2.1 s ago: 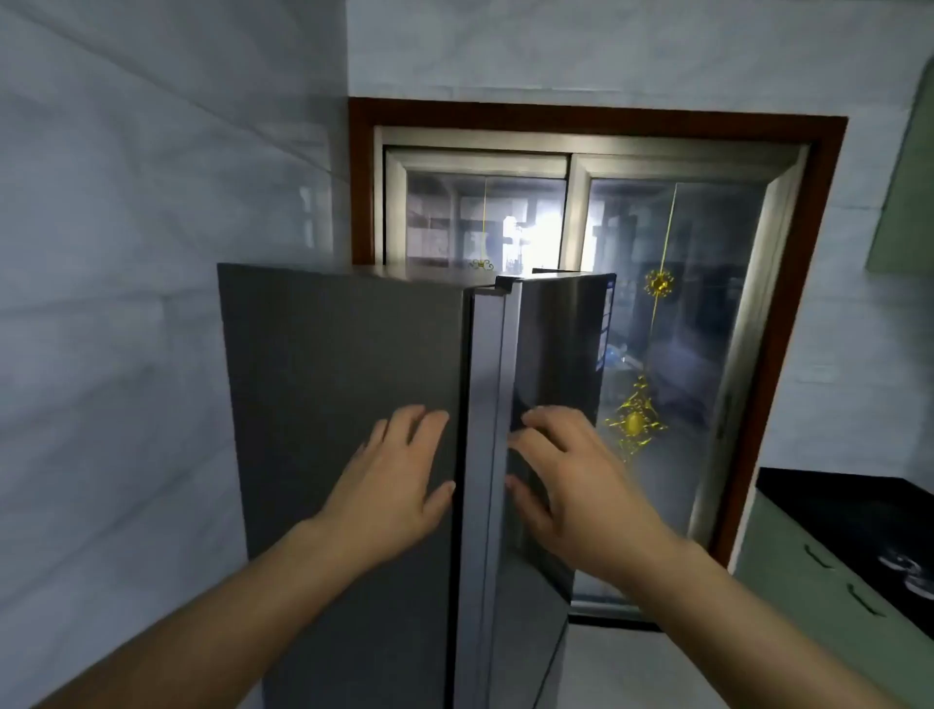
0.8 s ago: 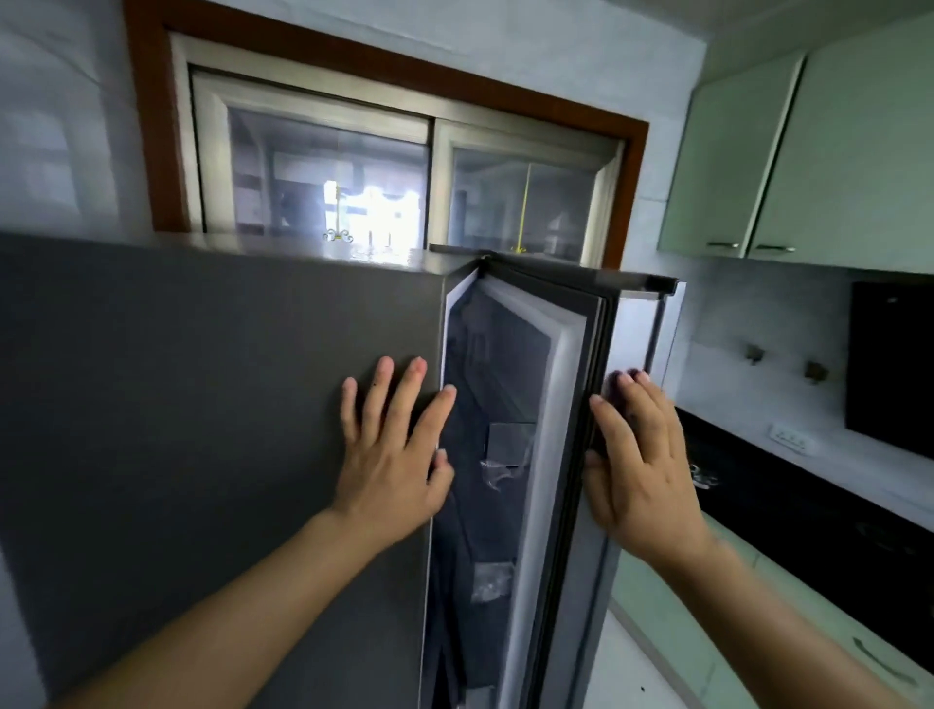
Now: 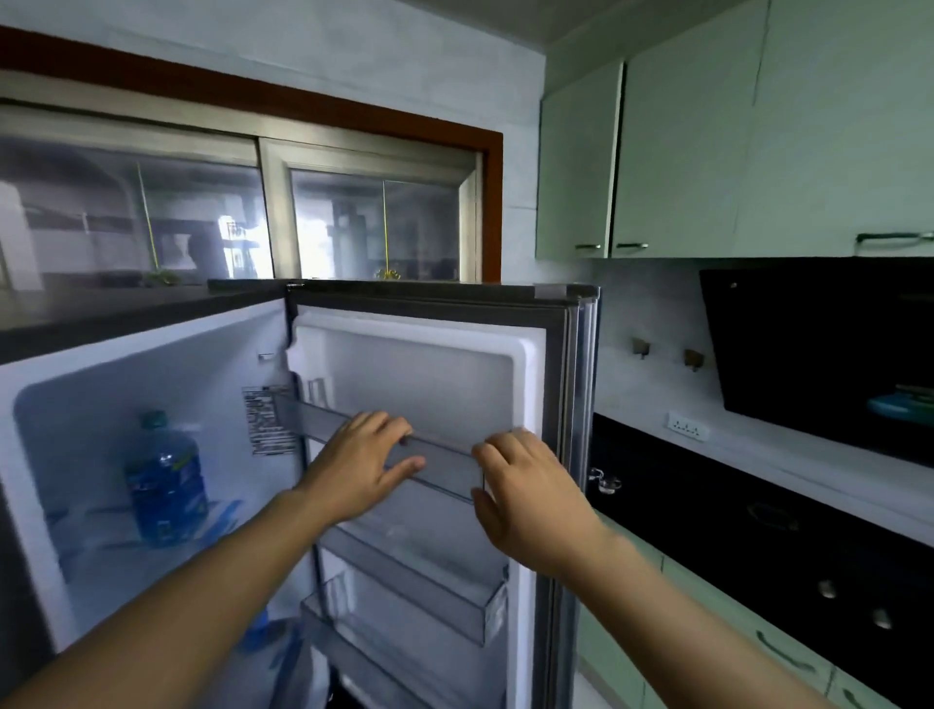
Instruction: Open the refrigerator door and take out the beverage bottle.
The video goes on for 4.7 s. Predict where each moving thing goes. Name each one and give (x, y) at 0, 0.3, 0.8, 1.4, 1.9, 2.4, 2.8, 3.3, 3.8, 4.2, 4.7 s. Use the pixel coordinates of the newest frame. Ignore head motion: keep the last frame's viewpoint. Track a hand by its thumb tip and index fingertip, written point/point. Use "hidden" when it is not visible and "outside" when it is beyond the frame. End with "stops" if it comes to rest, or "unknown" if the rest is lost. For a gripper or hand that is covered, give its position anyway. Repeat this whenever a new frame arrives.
gray upper refrigerator door: (445, 504) (466, 466) (443, 419) (449, 399) (449, 399) (449, 399) (449, 399) (461, 495) (382, 531) (307, 535) (277, 540)
blue beverage bottle: (166, 482) (166, 482) (173, 461) (181, 469) (293, 447) (293, 478) (290, 509) (335, 527) (203, 594) outside outside
light blue bottle cap: (152, 420) (152, 420) (161, 413) (168, 416) (276, 385) (273, 397) (286, 415) (328, 411) (177, 438) outside outside
left hand: (424, 456)/(403, 444) (424, 450)/(419, 422) (213, 479)/(173, 485) (208, 491)/(163, 489) (312, 479)/(281, 462) (311, 515)/(278, 489) (298, 561)/(269, 524) (339, 593)/(311, 541) (245, 655)/(169, 621) outside outside
right hand: (478, 490)/(480, 461) (419, 413)/(426, 404) (330, 396)/(326, 383) (347, 401)/(367, 401) (359, 401)/(380, 398) (365, 437)/(367, 409) (404, 425)/(402, 392) (518, 417)/(529, 361) (375, 475)/(363, 431) (185, 554)/(157, 529) outside

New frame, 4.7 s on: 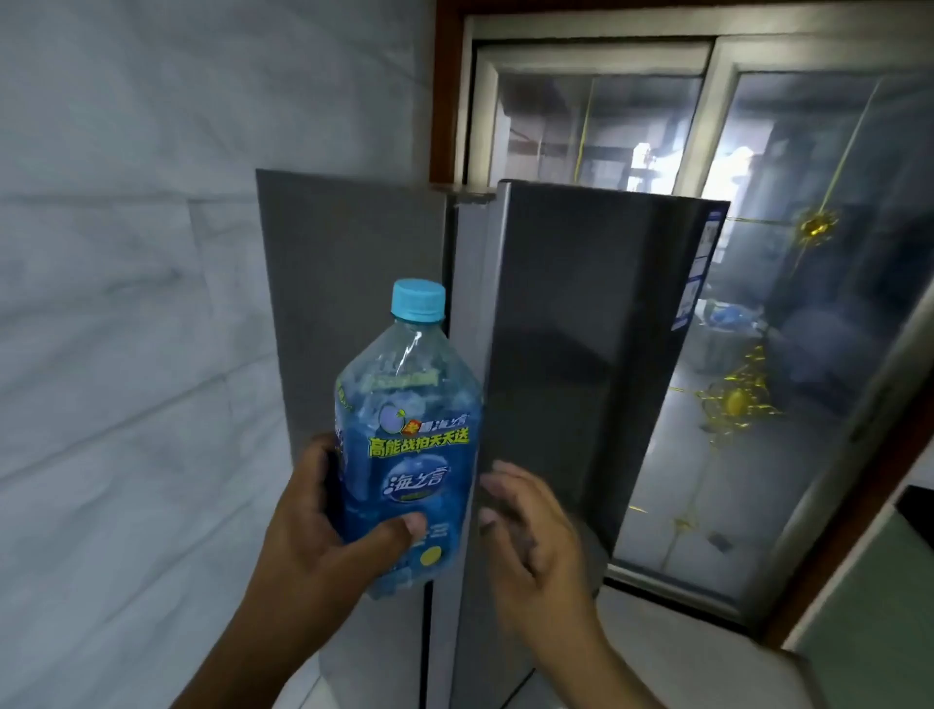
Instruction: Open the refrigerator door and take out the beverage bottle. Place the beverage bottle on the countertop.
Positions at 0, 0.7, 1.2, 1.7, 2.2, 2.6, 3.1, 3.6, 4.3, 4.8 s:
blue beverage bottle: (409, 450) outside hidden hidden hidden hidden hidden hidden hidden hidden
light blue bottle cap: (417, 300) outside hidden hidden hidden hidden hidden hidden hidden hidden
left hand: (445, 535)/(392, 453) outside unknown
right hand: (477, 505)/(467, 479) outside unknown

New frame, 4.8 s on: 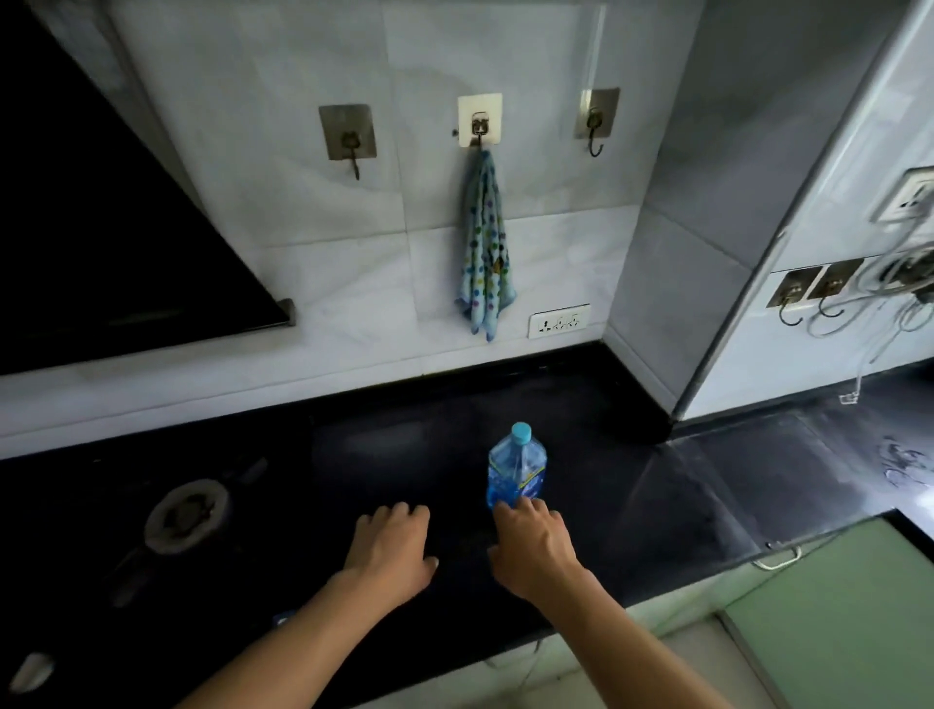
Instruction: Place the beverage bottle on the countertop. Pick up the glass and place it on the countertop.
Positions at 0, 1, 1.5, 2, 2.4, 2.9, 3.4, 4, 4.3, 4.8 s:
left hand: (439, 554)/(425, 521) (889, 649)/(850, 597) outside outside outside outside outside outside outside outside
right hand: (493, 545)/(502, 512) outside outside outside outside outside outside outside outside outside

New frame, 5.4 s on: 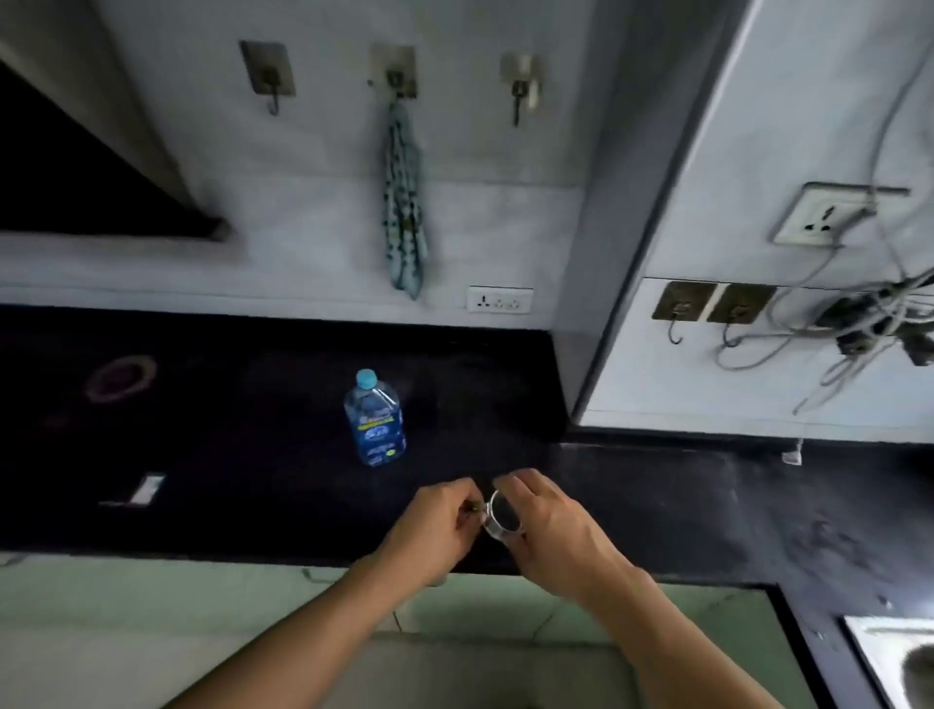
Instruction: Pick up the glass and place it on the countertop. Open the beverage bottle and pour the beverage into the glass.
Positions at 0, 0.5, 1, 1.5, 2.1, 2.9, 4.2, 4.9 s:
blue beverage bottle: (375, 421) (375, 421) (375, 421) (375, 421) (367, 422) (297, 421) (350, 434) (319, 483)
light blue bottle cap: (366, 379) (366, 379) (366, 379) (366, 379) hidden hidden (398, 399) (407, 426)
small clear glass cup: (502, 515) (384, 486) (365, 508) (363, 494) stops
left hand: (480, 516)/(482, 518) (360, 490)/(365, 490) (343, 501)/(341, 502) (344, 484)/(332, 459) (371, 435)/(357, 405) (266, 430)/(274, 374) (324, 446)/(326, 396) (301, 504)/(305, 449)
right hand: (499, 526)/(495, 476) (390, 492)/(367, 459) (363, 507)/(351, 478) (358, 487)/(356, 448) (340, 362)/(368, 363) (269, 316)/(273, 321) (392, 370)/(408, 403) (405, 425)/(393, 421)

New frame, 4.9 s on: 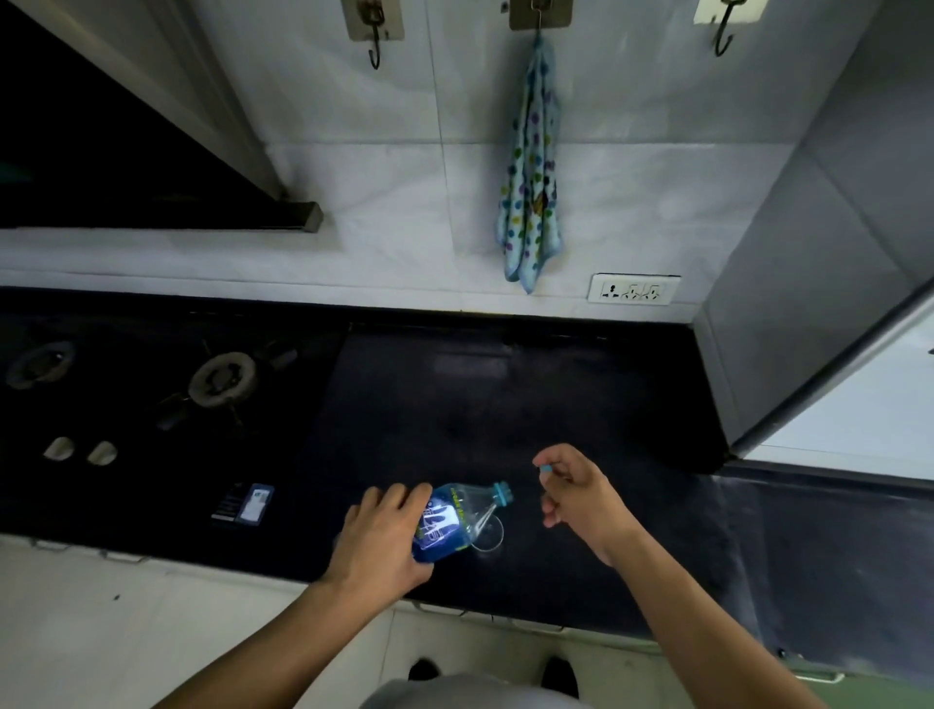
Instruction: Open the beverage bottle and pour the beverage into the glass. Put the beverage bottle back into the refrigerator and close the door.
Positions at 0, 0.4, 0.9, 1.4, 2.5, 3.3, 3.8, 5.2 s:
blue beverage bottle: (438, 523) (407, 543) (414, 542) (410, 543) (440, 533) (434, 479) (463, 473) (484, 480)
light blue bottle cap: (546, 472) (551, 506) (558, 535) (557, 537) (524, 506) (491, 436) (526, 434) (466, 351)
left hand: (430, 571)/(427, 496) (408, 577)/(411, 502) (406, 570)/(419, 498) (406, 570)/(417, 499) (437, 583)/(423, 503) (420, 534)/(414, 457) (440, 533)/(439, 450) (517, 551)/(464, 456)
right hand: (547, 476)/(533, 471) (551, 508)/(541, 504) (559, 540)/(550, 534) (557, 540)/(548, 532) (523, 518)/(518, 502) (461, 452)/(460, 434) (494, 460)/(490, 436) (577, 477)/(510, 520)

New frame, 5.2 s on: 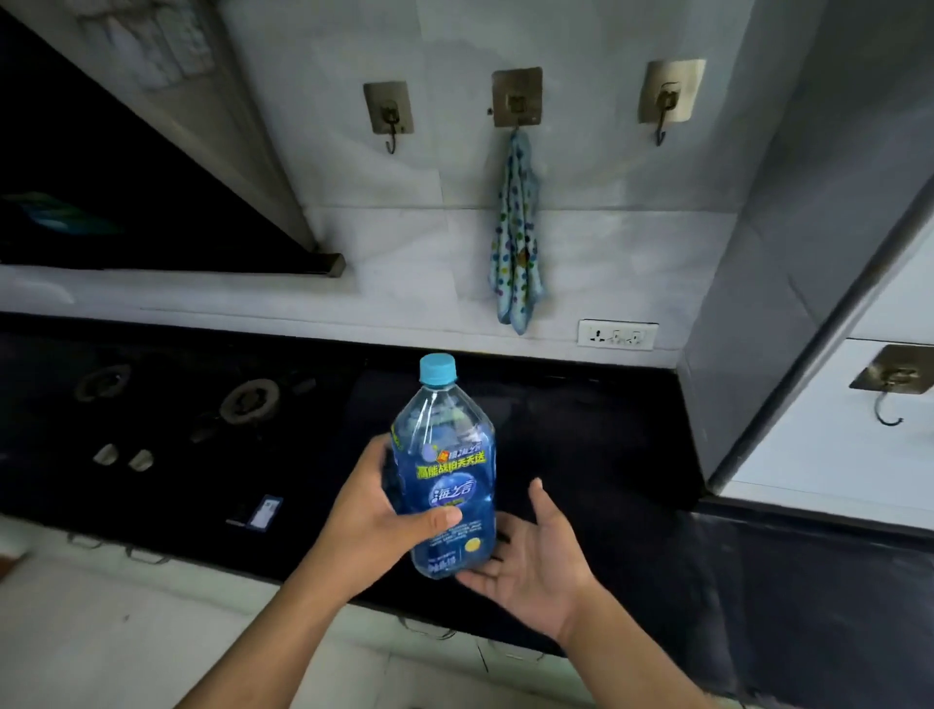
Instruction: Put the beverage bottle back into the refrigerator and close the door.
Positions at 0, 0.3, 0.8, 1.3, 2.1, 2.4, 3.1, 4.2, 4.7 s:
blue beverage bottle: (445, 475) (300, 513) outside outside hidden hidden hidden hidden hidden
light blue bottle cap: (438, 368) (254, 410) outside hidden hidden hidden hidden hidden hidden
left hand: (457, 522)/(425, 448) (312, 563)/(257, 479) outside unknown
right hand: (527, 479)/(471, 519) (404, 489)/(346, 541) outside outside unknown

